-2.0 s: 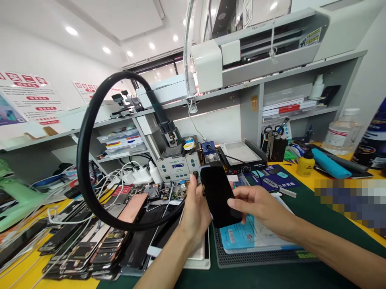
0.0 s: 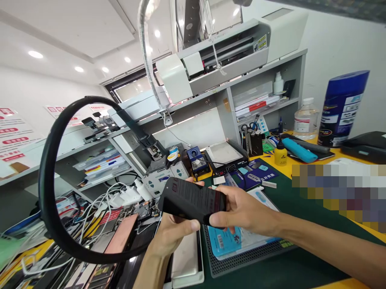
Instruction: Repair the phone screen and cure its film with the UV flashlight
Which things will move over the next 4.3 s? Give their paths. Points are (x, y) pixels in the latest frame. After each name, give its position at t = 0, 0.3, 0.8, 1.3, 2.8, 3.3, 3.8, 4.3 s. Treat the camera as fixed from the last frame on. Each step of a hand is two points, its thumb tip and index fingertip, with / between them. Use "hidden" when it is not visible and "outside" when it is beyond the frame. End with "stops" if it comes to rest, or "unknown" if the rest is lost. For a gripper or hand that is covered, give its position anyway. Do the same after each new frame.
phone screen assembly: (193, 201) (194, 206) (185, 199) (184, 204) (214, 205) (212, 209) (218, 218) (216, 217)
left hand: (198, 221)/(191, 182) (198, 223)/(188, 181) (182, 208)/(186, 178) (170, 203)/(189, 184) (203, 201)/(220, 197) (201, 200)/(222, 195) (205, 204)/(232, 211) (207, 198)/(230, 212)
right hand: (211, 223)/(212, 208) (210, 196)/(216, 214) (208, 206)/(218, 218) (209, 193)/(218, 217) (206, 221)/(208, 187) (234, 159)/(227, 165) (215, 180)/(216, 178) (210, 206)/(215, 184)

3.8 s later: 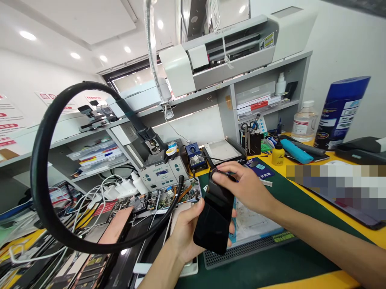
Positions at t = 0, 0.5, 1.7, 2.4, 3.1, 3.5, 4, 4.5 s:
phone screen assembly: (215, 212) (214, 211) (206, 189) (217, 206) (225, 215) stops
left hand: (204, 198)/(230, 205) (205, 192)/(228, 206) (213, 205)/(196, 177) (213, 199)/(209, 210) (217, 206)/(214, 219) (217, 207)/(211, 222) (217, 204)/(215, 220) (215, 205)/(214, 218)
right hand: (215, 175)/(215, 174) (209, 200)/(214, 179) (215, 176)/(218, 185) (215, 180)/(226, 191) (218, 188)/(228, 197) (216, 184)/(228, 197) (223, 170)/(239, 196) (226, 178)/(240, 196)

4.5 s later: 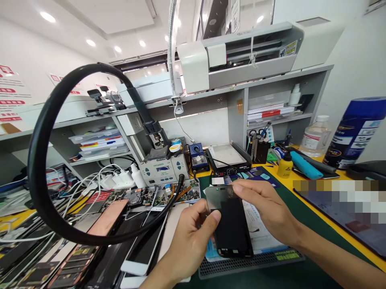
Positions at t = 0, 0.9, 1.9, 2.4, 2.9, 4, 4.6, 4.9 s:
phone screen assembly: (228, 221) (225, 209) (224, 207) (210, 196) (205, 192) (204, 178) (207, 181) (208, 180)
left hand: (219, 210)/(215, 224) (216, 215)/(221, 217) (212, 219)/(220, 221) (193, 208)/(207, 194) (191, 205)/(203, 195) (204, 192)/(211, 206) (207, 197)/(207, 212) (206, 197)/(208, 210)
right hand: (235, 182)/(248, 205) (240, 192)/(233, 212) (243, 197)/(224, 204) (233, 197)/(225, 179) (229, 195)/(227, 172) (214, 197)/(219, 205) (214, 198)/(221, 206) (214, 200)/(213, 204)

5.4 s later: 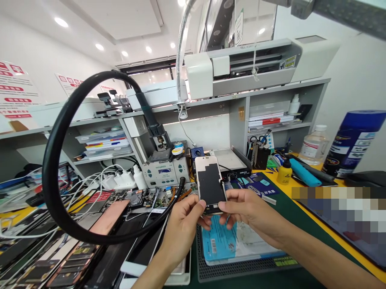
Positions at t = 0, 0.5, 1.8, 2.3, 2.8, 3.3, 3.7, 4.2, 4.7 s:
phone screen assembly: (210, 184) (211, 185) (212, 183) (210, 183) (205, 181) (200, 194) (195, 195) (190, 195) (186, 192)
left hand: (207, 199)/(208, 214) (207, 200)/(208, 216) (207, 197)/(209, 212) (208, 199)/(208, 214) (208, 198)/(206, 213) (204, 194)/(206, 192) (200, 196)/(199, 187) (190, 190)/(194, 186) (185, 188)/(192, 184)
right hand: (216, 205)/(219, 210) (216, 205)/(224, 211) (217, 197)/(223, 211) (220, 195)/(223, 211) (218, 200)/(221, 215) (214, 212)/(225, 227) (248, 164)/(248, 169) (252, 202)/(250, 200) (251, 193)/(250, 191)

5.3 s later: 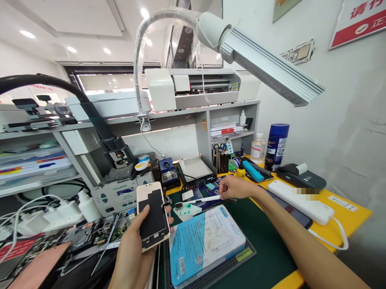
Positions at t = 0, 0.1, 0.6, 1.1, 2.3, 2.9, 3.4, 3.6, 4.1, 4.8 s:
white brush with black head: (200, 201) (200, 203) (197, 204) (216, 141) (207, 170) (212, 173) stops
right hand: (218, 196)/(219, 193) (220, 200)/(220, 197) (217, 199)/(217, 197) (218, 163)/(217, 163) (211, 183)/(213, 182) (213, 189)/(216, 186) (217, 183)/(218, 180) (216, 185)/(218, 182) (220, 187)/(223, 184) (214, 191)/(215, 188)

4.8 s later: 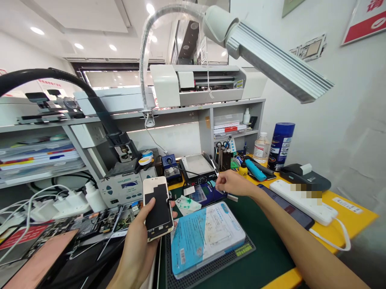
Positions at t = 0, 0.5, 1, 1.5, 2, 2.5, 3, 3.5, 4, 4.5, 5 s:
phone screen assembly: (159, 207) (159, 208) (159, 207) (157, 207) (157, 207) (155, 205) (148, 211) (153, 216) (152, 223) (147, 225) (150, 224)
perforated metal tweezers: hidden hidden hidden (213, 196) (202, 163) (203, 181) (209, 206) (207, 241) (205, 259) (203, 255) (202, 259)
left hand: (157, 203)/(163, 196) (159, 203)/(165, 196) (157, 202)/(164, 196) (150, 200)/(167, 194) (146, 200)/(165, 192) (141, 198)/(166, 191) (132, 199)/(160, 190) (139, 203)/(165, 199) (138, 208)/(164, 201) (138, 209)/(157, 205) (142, 207)/(158, 204)
right hand: (216, 188)/(217, 185) (218, 203)/(218, 201) (217, 205)/(217, 203) (212, 196)/(214, 195) (208, 172)/(205, 174) (200, 186)/(204, 187) (181, 224)/(187, 231) (175, 257)/(180, 258) (179, 265)/(176, 270) (172, 257)/(171, 265) (170, 257)/(167, 266)

